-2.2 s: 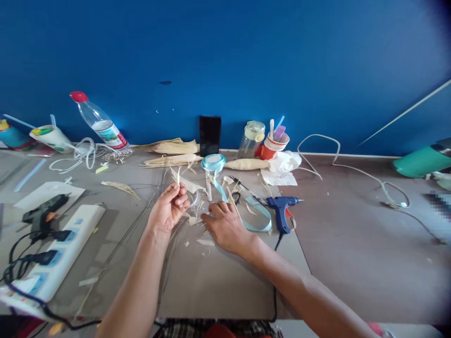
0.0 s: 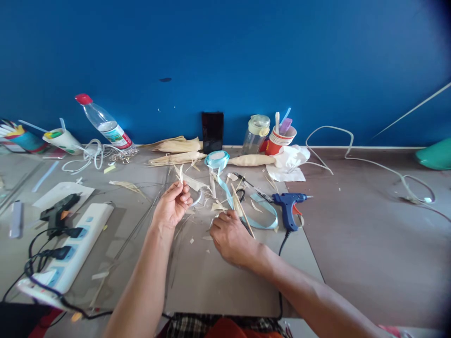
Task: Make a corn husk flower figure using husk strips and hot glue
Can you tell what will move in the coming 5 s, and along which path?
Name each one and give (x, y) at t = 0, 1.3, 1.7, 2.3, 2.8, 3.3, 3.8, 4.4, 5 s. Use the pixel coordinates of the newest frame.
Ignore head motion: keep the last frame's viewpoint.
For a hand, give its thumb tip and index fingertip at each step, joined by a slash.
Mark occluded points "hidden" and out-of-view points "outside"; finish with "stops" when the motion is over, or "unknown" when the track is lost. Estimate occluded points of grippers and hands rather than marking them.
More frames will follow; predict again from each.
corn husk flower on wire stem: (180, 176) (216, 188) (224, 193) (226, 195) (228, 197) (226, 197) (227, 197) stops
small narrow husk petal: (209, 238) (234, 195) (233, 198) stops
left hand: (184, 185)/(184, 184) (217, 201)/(216, 202) (224, 206)/(221, 207) (226, 208)/(222, 209) (229, 210)/(224, 208) (228, 208)/(222, 210) (227, 209)/(222, 211) (227, 208)/(223, 208) (226, 206)/(222, 207)
right hand: (216, 235)/(218, 238) (236, 194)/(235, 203) (236, 194)/(235, 200) (237, 193)/(238, 200) (236, 195)/(236, 201) (234, 198)/(235, 203) (236, 196)/(234, 200) (236, 194)/(236, 201) (239, 193)/(238, 200)

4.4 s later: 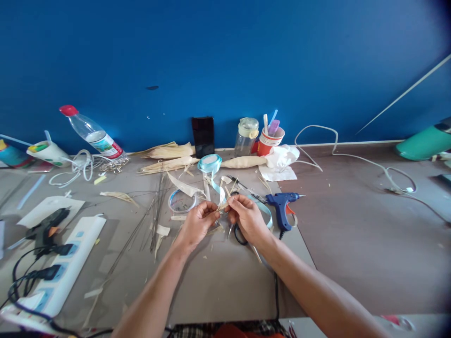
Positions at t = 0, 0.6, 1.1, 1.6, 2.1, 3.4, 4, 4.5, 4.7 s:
corn husk flower on wire stem: (221, 200) (221, 199) (174, 181) (155, 179) (157, 180) (212, 210) (212, 210) hidden hidden
small pointed husk petal: hidden hidden (181, 219) (181, 219) (181, 219) (183, 219) (185, 215) (204, 209) (212, 211)
left hand: (221, 213)/(218, 213) (219, 211)/(216, 212) (182, 194)/(179, 196) (162, 191)/(159, 190) (162, 191)/(161, 191) (182, 219)/(183, 216) (183, 213)/(185, 213) (206, 210)/(211, 205) (216, 211)/(219, 209)
right hand: (229, 198)/(230, 205) (231, 197)/(232, 204) (225, 207)/(222, 209) (223, 221)/(214, 219) (231, 207)/(223, 203) (232, 203)/(226, 198) (231, 203)/(226, 201) (225, 207)/(219, 204) (223, 208)/(216, 202)

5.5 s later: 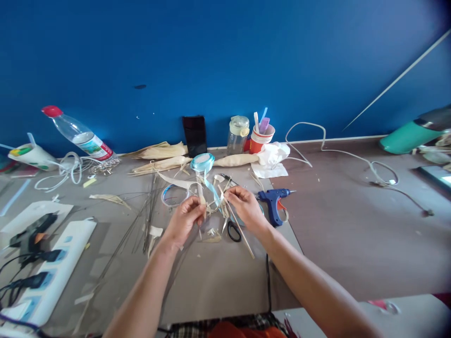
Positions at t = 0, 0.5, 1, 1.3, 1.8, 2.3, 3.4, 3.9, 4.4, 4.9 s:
long tapered corn husk strip: (177, 182) (177, 182) (177, 182) (177, 182) (179, 174) (214, 198) (189, 197) (186, 204) (188, 208) (187, 210)
small pointed husk petal: (202, 197) (198, 205) (212, 222) stops
thin wooden stick: (240, 229) (240, 229) (240, 229) (240, 229) (240, 229) (240, 229) (240, 229) (239, 225) (246, 228) (249, 227)
left hand: (206, 206)/(203, 210) (196, 202)/(197, 205) (161, 195)/(165, 189) (173, 199)/(176, 188) (185, 198)/(183, 181) (211, 217)/(217, 209) (179, 194)/(179, 189) stops
right hand: (225, 195)/(225, 198) (225, 196)/(223, 193) (227, 198)/(223, 192) (222, 204)/(217, 196) (220, 203)/(216, 197) (227, 195)/(224, 189) (252, 205)/(244, 204) (245, 230)/(240, 218) (249, 227)/(243, 213) (249, 212)/(244, 208)

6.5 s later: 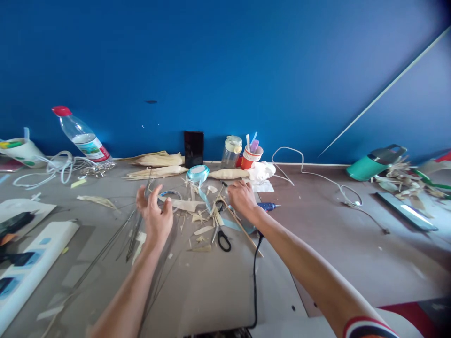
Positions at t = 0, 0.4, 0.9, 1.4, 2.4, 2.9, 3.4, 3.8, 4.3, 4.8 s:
corn husk flower on wire stem: hidden hidden hidden hidden hidden (204, 209) (215, 217) (215, 214) (207, 204) (207, 204)
thin curved husk petal: hidden (214, 210) (211, 212) (208, 208) (224, 205) (222, 209) (225, 207) (224, 208) (216, 215) (217, 216)
left hand: (170, 198)/(165, 186) (207, 220)/(208, 207) (204, 217)/(204, 221) (198, 211)/(200, 215) (202, 218)/(204, 219) (207, 218)/(202, 218) (218, 228)/(215, 227) (213, 224)/(210, 225) (205, 216)/(202, 218) (203, 217)/(201, 219)
right hand: (231, 193)/(230, 196) (218, 218)/(218, 222) (216, 212)/(216, 215) (213, 218)/(212, 216) (223, 207)/(224, 209) (218, 213)/(219, 215) (224, 209)/(224, 213) (223, 210)/(223, 213) (217, 213)/(215, 213) (223, 215)/(218, 211)

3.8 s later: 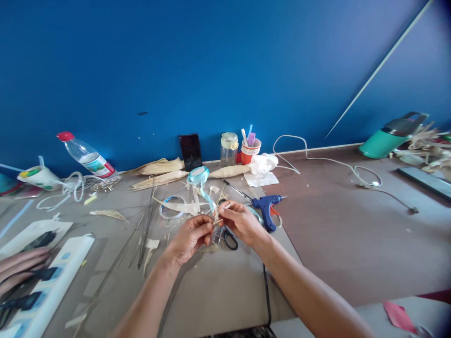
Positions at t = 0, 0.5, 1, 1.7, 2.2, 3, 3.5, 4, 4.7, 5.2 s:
corn husk flower on wire stem: (216, 214) (206, 205) (206, 205) (214, 212) (206, 205) (200, 201) (202, 207) (199, 206) (202, 205) (209, 205)
thin curved husk petal: (222, 207) (216, 215) (216, 216) (223, 228) (222, 216) (217, 205) (215, 208) (216, 210) (220, 207) (220, 208)
left hand: (214, 224)/(212, 226) (205, 218)/(203, 220) (203, 219)/(202, 221) (209, 226)/(207, 227) (203, 220)/(201, 221) (206, 215)/(207, 217) (212, 220)/(209, 223) (213, 218)/(210, 227) (206, 214)/(213, 215) (212, 219)/(209, 219)
right hand: (221, 210)/(222, 213) (217, 213)/(216, 213) (222, 215)/(217, 211) (218, 220)/(220, 229) (222, 219)/(224, 222) (217, 213)/(218, 214) (214, 215)/(215, 217) (212, 215)/(217, 219) (221, 207)/(224, 213) (219, 208)/(220, 217)

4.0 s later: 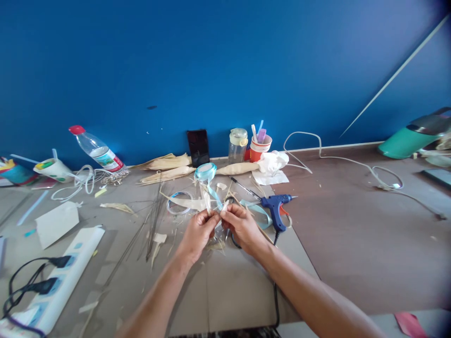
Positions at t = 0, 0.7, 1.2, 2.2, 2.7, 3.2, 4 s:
corn husk flower on wire stem: (207, 203) (211, 201) (217, 202) (214, 202) (214, 202) (215, 202) (207, 197)
thin curved husk petal: (225, 207) (229, 205) (228, 206) (233, 199) hidden hidden hidden
left hand: (222, 216)/(218, 224) (214, 211)/(221, 212) (220, 216)/(217, 216) (216, 214)/(216, 214) (216, 215)/(216, 214) (216, 214)/(217, 214) (213, 215)/(211, 214)
right hand: (221, 212)/(225, 217) (231, 204)/(233, 211) (228, 206)/(229, 214) (235, 203)/(235, 209) (236, 206)/(234, 213) (237, 204)/(232, 199) (274, 220)/(282, 213)

